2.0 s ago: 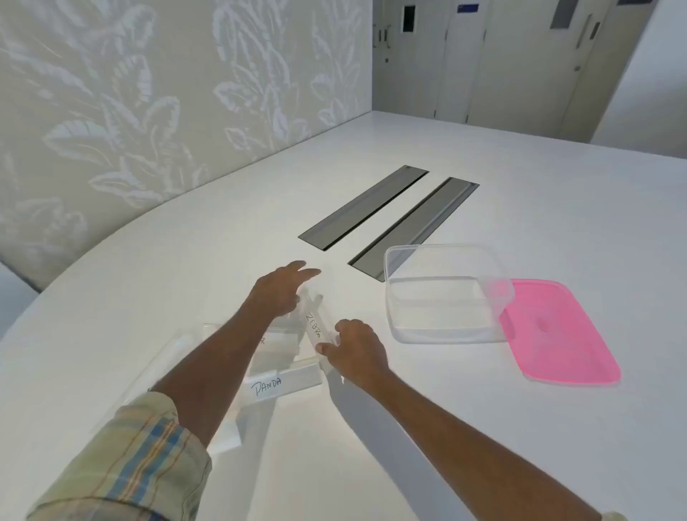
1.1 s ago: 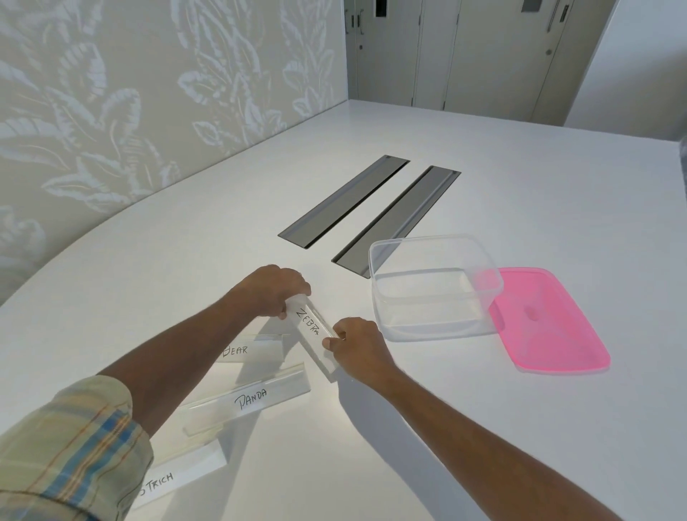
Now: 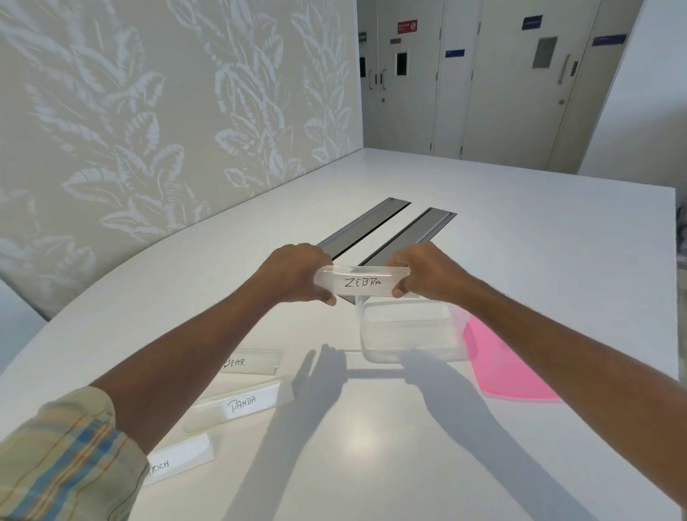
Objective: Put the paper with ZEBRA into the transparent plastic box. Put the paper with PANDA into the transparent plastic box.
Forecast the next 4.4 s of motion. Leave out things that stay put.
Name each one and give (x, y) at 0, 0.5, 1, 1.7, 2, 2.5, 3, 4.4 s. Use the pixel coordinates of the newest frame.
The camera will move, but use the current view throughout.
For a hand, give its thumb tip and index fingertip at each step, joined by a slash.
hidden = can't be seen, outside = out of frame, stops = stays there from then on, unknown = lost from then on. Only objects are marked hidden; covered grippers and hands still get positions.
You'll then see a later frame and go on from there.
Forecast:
ZEBRA paper in clear holder: (363, 283) (408, 277) (407, 292) (405, 306) stops
left hand: (335, 301)/(328, 274) (371, 285)/(371, 273) (374, 299)/(369, 287) (365, 293)/(371, 297) (364, 291)/(372, 295) (364, 294)/(372, 296) (356, 277)/(360, 278) (190, 425)/(207, 393)
right hand: (401, 297)/(390, 278) (447, 288)/(434, 270) (441, 296)/(428, 279) (444, 295)/(431, 295) (448, 294)/(435, 296) (428, 302)/(431, 295) (403, 276)/(405, 272) (272, 395)/(270, 382)

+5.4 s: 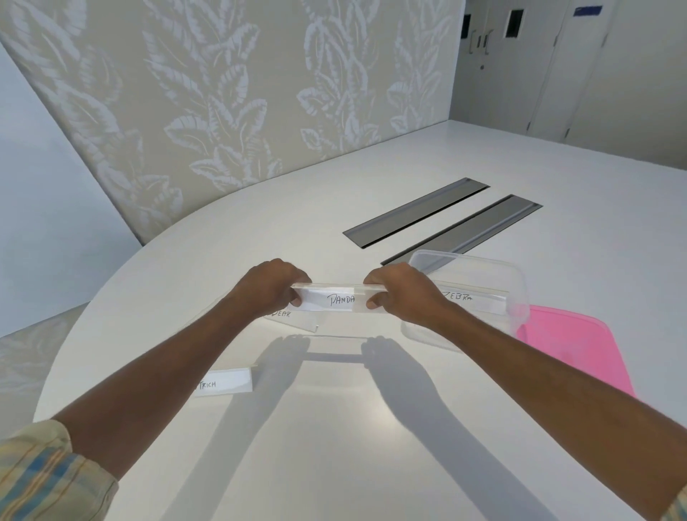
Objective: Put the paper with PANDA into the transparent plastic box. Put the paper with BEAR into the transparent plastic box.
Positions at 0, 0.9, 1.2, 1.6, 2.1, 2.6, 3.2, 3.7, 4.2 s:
PANDA paper in clear holder: (338, 299) (463, 273) (467, 287) (461, 308) (457, 321) stops
left hand: (276, 296)/(303, 294) (407, 264)/(425, 262) (416, 278)/(434, 274) (418, 296)/(429, 288) (415, 313)/(421, 300) (425, 298)/(432, 285) (338, 274)/(346, 272) (259, 295)/(270, 281) (247, 306)/(266, 291)
right hand: (373, 301)/(371, 288) (499, 285)/(495, 271) (504, 300)/(503, 287) (495, 318)/(493, 303) (494, 328)/(489, 314) (479, 308)/(480, 296) (396, 280)/(404, 281) (330, 301)/(329, 294) (303, 320)/(309, 310)

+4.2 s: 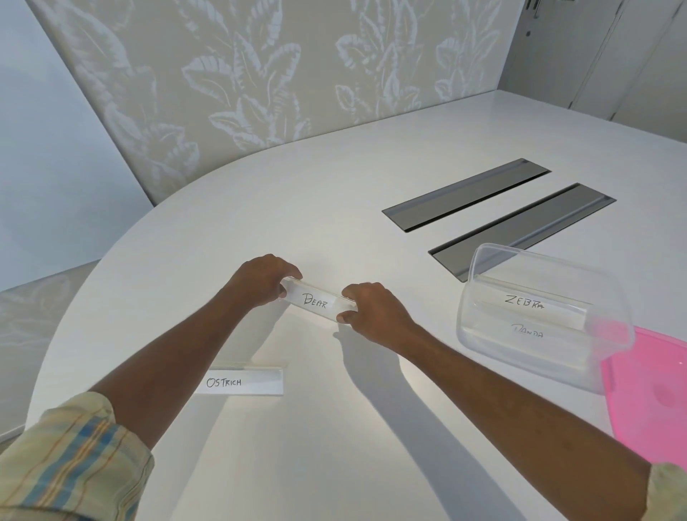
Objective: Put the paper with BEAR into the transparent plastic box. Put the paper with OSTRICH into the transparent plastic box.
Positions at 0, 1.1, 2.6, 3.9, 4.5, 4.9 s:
BEAR paper in clear holder: (316, 301) (354, 290) (556, 282) (534, 300) stops
left hand: (276, 291)/(297, 275) (300, 267)/(331, 264) (489, 253)/(513, 256) (505, 277)/(507, 270) (421, 260)/(423, 265) (317, 289)/(318, 291)
right hand: (343, 316)/(350, 303) (403, 300)/(396, 293) (616, 294)/(595, 278) (577, 308)/(568, 290) (519, 255)/(518, 261) (420, 280)/(420, 285)

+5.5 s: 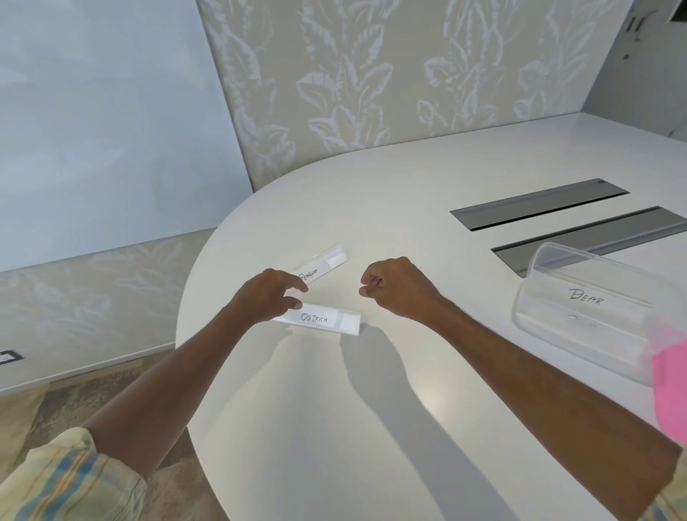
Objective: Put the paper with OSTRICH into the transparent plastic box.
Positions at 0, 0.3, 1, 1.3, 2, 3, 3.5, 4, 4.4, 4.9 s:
OSTRICH paper in clear holder: (316, 318) (315, 319) (318, 320) (331, 319) (444, 284) (613, 282) (592, 305) (589, 318) stops
left hand: (296, 307)/(304, 291) (284, 316)/(296, 296) (278, 314)/(299, 302) (285, 309)/(312, 300) (397, 268)/(428, 267) (572, 268)/(591, 258) (557, 293)/(568, 280) (550, 301)/(560, 295) (575, 285)/(578, 277) (508, 262)/(504, 262)
right hand: (363, 293)/(365, 287) (342, 315)/(344, 296) (350, 322)/(344, 318) (366, 322)/(362, 318) (492, 292)/(481, 278) (663, 302)/(655, 285) (635, 324)/(631, 307) (631, 331)/(619, 317) (620, 308)/(621, 301) (541, 266)/(543, 262)

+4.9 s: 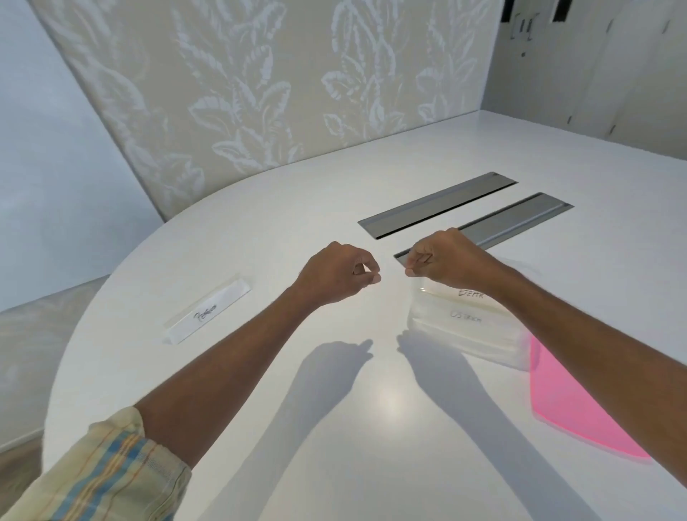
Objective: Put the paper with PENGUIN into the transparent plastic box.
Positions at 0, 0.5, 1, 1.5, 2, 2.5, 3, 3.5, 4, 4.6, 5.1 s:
PENGUIN paper in clear holder: (206, 312) (206, 312) (206, 312) (203, 311) (204, 318) (214, 323) (219, 312) (271, 277) (393, 252) (470, 262) (465, 281)
left hand: (375, 276)/(374, 276) (236, 292)/(238, 288) (179, 315)/(176, 300) (183, 325)/(182, 318) (155, 335)/(180, 319) (162, 334)/(187, 318) (165, 317)/(193, 302) (223, 273)/(249, 263) (348, 241)/(372, 235) (422, 246)/(445, 248) (432, 267)/(447, 267)
right hand: (409, 274)/(412, 270) (292, 287)/(294, 282) (224, 293)/(222, 273) (228, 295)/(214, 282) (228, 298)/(223, 295) (245, 315)/(238, 303) (254, 305)/(246, 299) (310, 274)/(302, 263) (433, 259)/(427, 244) (507, 273)/(501, 258) (498, 292)/(497, 276)

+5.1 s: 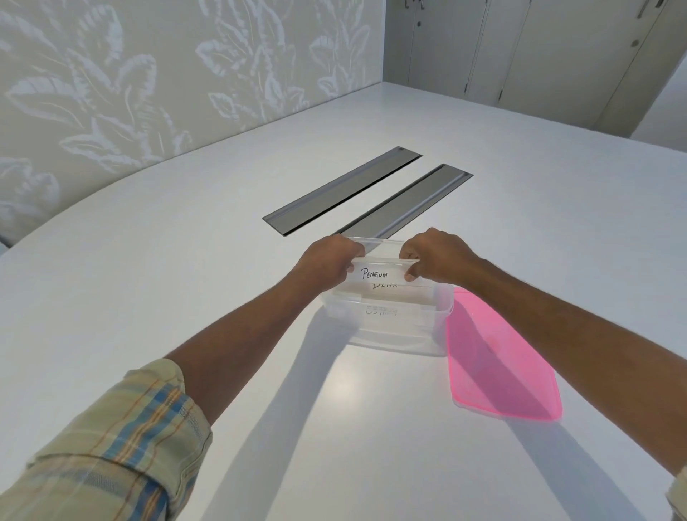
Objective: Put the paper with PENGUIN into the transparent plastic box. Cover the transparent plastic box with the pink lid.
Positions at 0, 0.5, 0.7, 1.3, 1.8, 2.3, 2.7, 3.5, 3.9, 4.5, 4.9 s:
pink plastic lid: (499, 350) (499, 350) (499, 350) (499, 350) (493, 345) (513, 346) (533, 327) (443, 264) (394, 251) (386, 272) (387, 273)
left hand: (341, 264)/(357, 260) (349, 269)/(360, 261) (368, 266)/(374, 246) (514, 340)/(503, 331) (532, 436)/(528, 411) (541, 422)/(549, 400) (544, 386)/(559, 371) (387, 258)/(370, 244) (330, 246)/(330, 223) (326, 275)/(331, 254) (330, 266)/(330, 250)
right hand: (410, 278)/(407, 261) (406, 284)/(405, 266) (407, 272)/(407, 256) (509, 289)/(511, 281) (558, 396)/(557, 392) (598, 393)/(594, 395) (615, 321)/(603, 344) (530, 278)/(526, 287) (473, 261)/(474, 270) (454, 271)/(458, 282) (454, 274)/(458, 286)

